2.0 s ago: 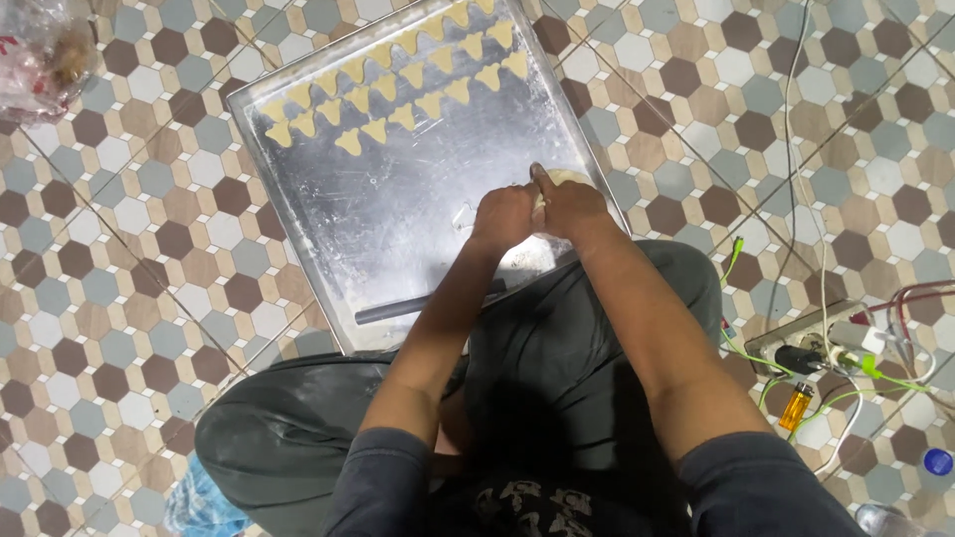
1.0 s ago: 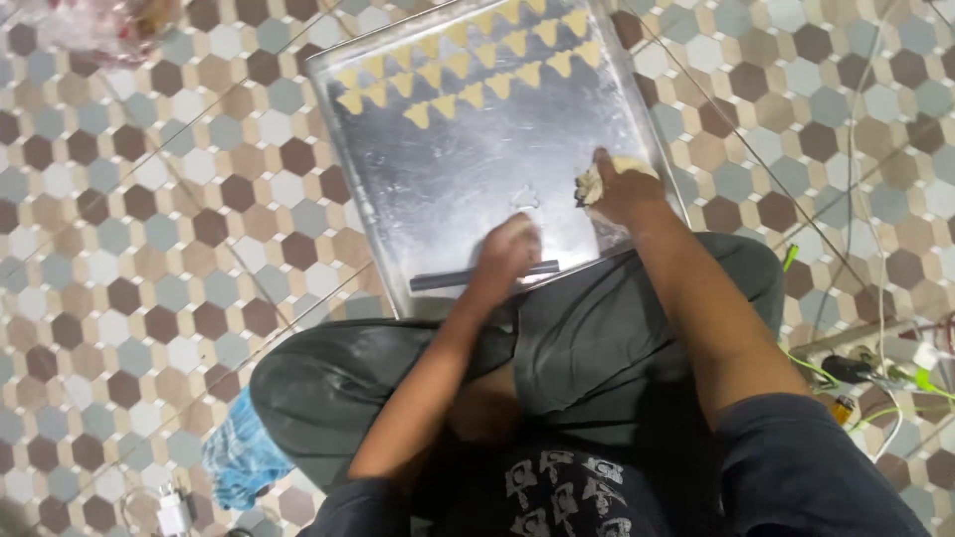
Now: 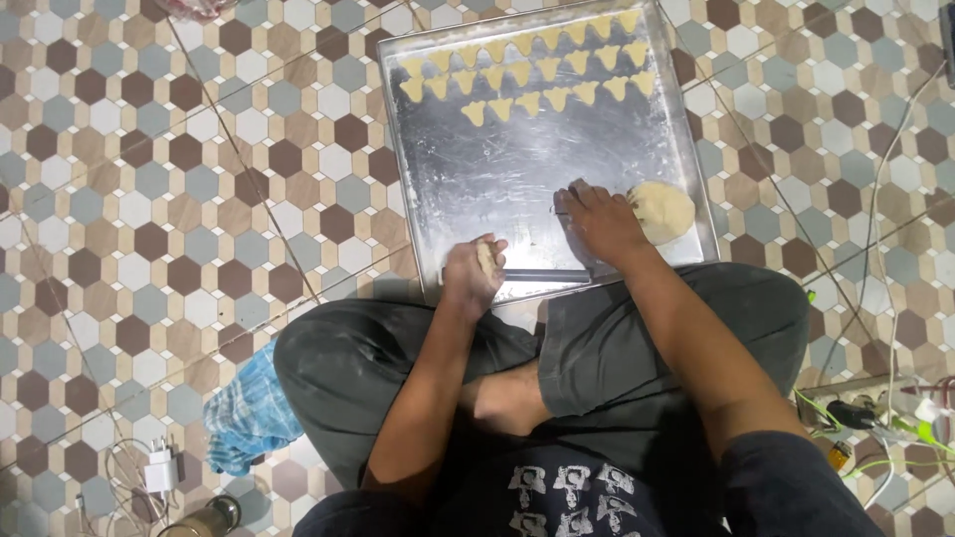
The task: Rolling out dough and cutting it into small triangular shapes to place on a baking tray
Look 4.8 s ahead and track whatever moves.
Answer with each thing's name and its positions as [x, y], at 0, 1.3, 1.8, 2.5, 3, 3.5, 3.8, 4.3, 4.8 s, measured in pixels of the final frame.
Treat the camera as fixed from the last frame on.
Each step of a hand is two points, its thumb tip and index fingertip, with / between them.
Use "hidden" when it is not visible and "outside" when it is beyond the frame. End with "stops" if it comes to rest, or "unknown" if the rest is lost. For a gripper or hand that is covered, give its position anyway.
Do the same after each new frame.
small piece of dough: [486, 260] hidden [509, 245] hidden hidden hidden [510, 256] [507, 268] hidden
metal cookie cutter: [563, 207] [647, 203] [625, 216] stops
left hand: [477, 242]/[490, 235] [464, 226]/[475, 257] [501, 245]/[501, 233] [503, 261]/[517, 252] [494, 254]/[516, 249] [497, 243]/[514, 253] [508, 250]/[522, 236] [507, 243]/[517, 269] [486, 239]/[516, 265]
right hand: [574, 228]/[565, 194] [641, 207]/[657, 201] [567, 244]/[569, 214] [504, 268]/[523, 265] [502, 243]/[531, 269] [489, 271]/[500, 226] [541, 239]/[551, 206] [531, 262]/[530, 230] [494, 262]/[526, 273]

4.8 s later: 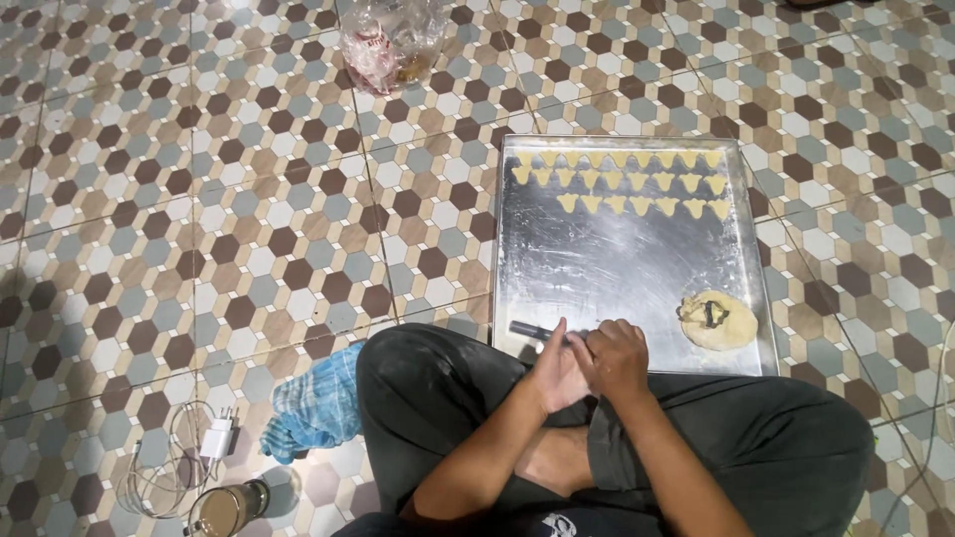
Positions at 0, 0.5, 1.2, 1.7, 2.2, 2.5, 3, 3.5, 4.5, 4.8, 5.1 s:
small piece of dough: hidden hidden hidden [537, 335] [562, 333] [571, 327] [551, 310] [557, 319] [514, 307] [472, 298] [457, 299]
left hand: [561, 314]/[586, 343] [572, 328]/[604, 341] [535, 309]/[544, 348] [527, 303]/[543, 306] [551, 314]/[567, 308] [567, 328]/[566, 303] [554, 317]/[560, 303] [557, 321]/[564, 322] [506, 301]/[513, 310] [465, 294]/[475, 288] [454, 292]/[458, 280]
right hand: [565, 336]/[592, 354] [560, 353]/[575, 320] [596, 336]/[626, 304] [624, 323]/[618, 317] [560, 349]/[570, 327] [567, 337]/[572, 325] [564, 336]/[563, 309] [563, 344]/[560, 312] [581, 355]/[589, 332] [576, 358]/[572, 341] [569, 354]/[573, 334]

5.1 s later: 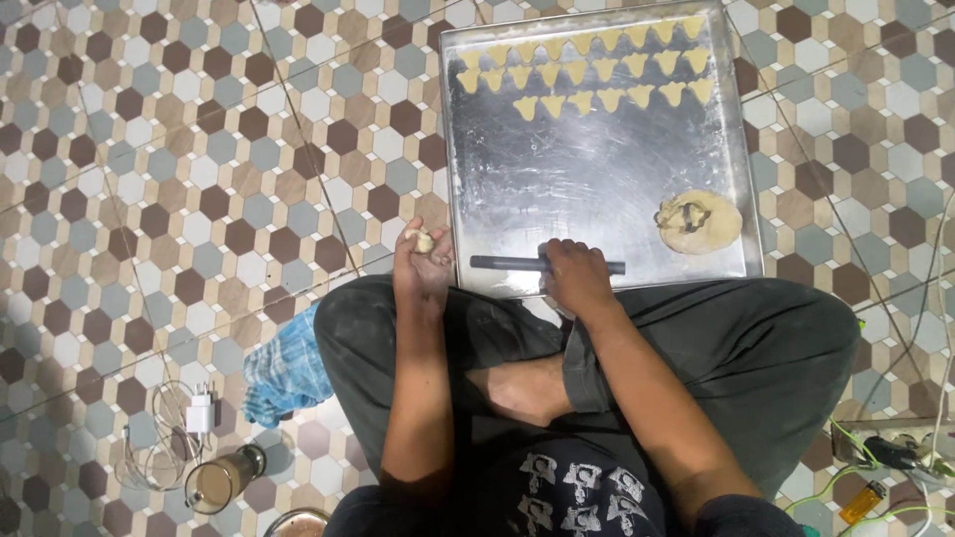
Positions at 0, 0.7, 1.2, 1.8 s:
small piece of dough: [421, 240] [439, 247] [447, 261] hidden
dark rolling pin: [546, 265] [564, 223] stops
left hand: [416, 234]/[419, 219] [433, 220]/[432, 217] [420, 222]/[446, 248] [488, 251]/[556, 257]
right hand: [547, 279]/[550, 258] [567, 236]/[577, 222] [555, 238]/[569, 212] [516, 283]/[523, 281]

